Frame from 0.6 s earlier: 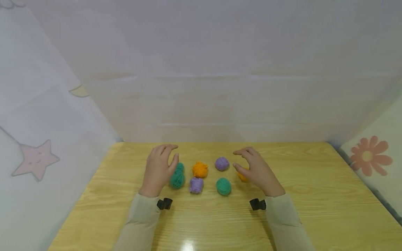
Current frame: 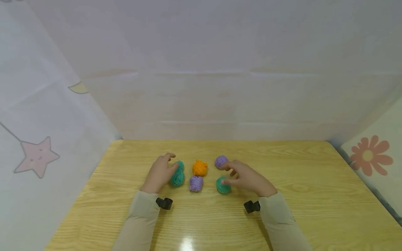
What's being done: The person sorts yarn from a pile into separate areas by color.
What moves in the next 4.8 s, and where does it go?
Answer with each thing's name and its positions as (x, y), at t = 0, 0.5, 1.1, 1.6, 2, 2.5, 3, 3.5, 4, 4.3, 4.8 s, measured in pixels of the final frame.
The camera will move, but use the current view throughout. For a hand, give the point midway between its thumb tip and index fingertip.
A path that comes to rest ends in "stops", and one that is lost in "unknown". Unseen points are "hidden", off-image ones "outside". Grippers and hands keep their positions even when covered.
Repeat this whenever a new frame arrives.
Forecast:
oblong teal yarn skein: (178, 174) (178, 174) (178, 174) (179, 174) (181, 172) (177, 166) (166, 162) (151, 161) (142, 164) (139, 169) (136, 173)
round teal yarn ball: (224, 185) (224, 185) (223, 185) (223, 186) (221, 183) (216, 176) (202, 165) (183, 161) (165, 165) (158, 169) (154, 173)
left hand: (172, 160) (170, 164) (175, 168) (176, 169) (176, 167) (173, 161) (162, 156) (146, 154) (136, 158) (133, 161) (130, 164)
right hand: (216, 175) (217, 183) (216, 185) (215, 185) (213, 183) (209, 175) (195, 165) (176, 161) (159, 162) (151, 167) (147, 170)

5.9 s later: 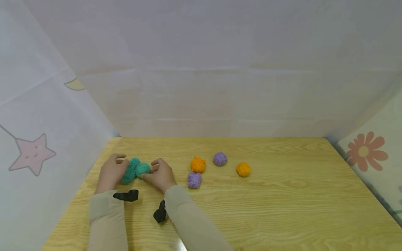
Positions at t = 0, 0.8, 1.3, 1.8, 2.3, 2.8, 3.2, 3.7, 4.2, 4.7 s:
left hand: (121, 156) (131, 142) (156, 142) (169, 147) (186, 154) (193, 161) (196, 164) (194, 164) (193, 160) (196, 159)
right hand: (141, 170) (152, 166) (184, 160) (216, 157) (238, 153) (242, 164) (239, 169) (237, 169) stops

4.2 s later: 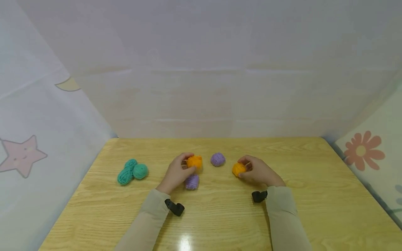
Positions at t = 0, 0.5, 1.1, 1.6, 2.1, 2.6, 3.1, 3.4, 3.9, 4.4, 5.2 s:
loosely wound orange yarn ball: (195, 163) (197, 161) (197, 165) (198, 182) (199, 197) (199, 205) (200, 211) (200, 215) (199, 220) stops
smooth orange yarn ball: (239, 170) (238, 171) (230, 167) (226, 179) (222, 194) (219, 202) (218, 207) (217, 211) (216, 217) stops
left hand: (190, 161) (193, 160) (191, 165) (194, 182) (195, 196) (196, 203) (196, 210) (195, 216) (193, 220) (192, 210) (186, 180)
right hand: (233, 170) (232, 170) (224, 167) (220, 180) (216, 193) (213, 202) (211, 207) (210, 213) (210, 218) (212, 212) (219, 171)

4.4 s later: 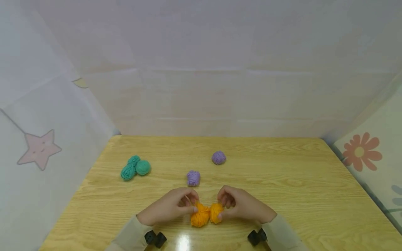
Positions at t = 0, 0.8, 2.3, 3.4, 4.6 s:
barrel-shaped purple yarn ball: (193, 178) (193, 178) (194, 178) (195, 181) (220, 163)
round purple yarn ball: (219, 158) (219, 158) (219, 157) (219, 161) (241, 160)
left hand: (193, 206) (187, 177) (190, 178) (193, 180) (217, 163)
right hand: (213, 208) (220, 169) (214, 158) (215, 161) (236, 161)

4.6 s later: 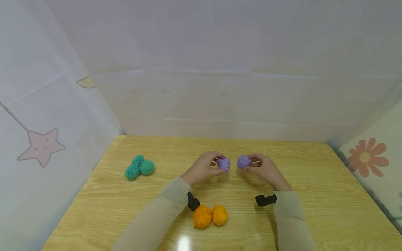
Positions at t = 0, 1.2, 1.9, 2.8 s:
barrel-shaped purple yarn ball: (224, 165) (246, 170) (247, 173) (249, 174)
round purple yarn ball: (244, 162) (261, 171) stops
left hand: (220, 165) (243, 171) (244, 172) (245, 168)
right hand: (240, 163) (254, 170) (254, 170) (259, 162)

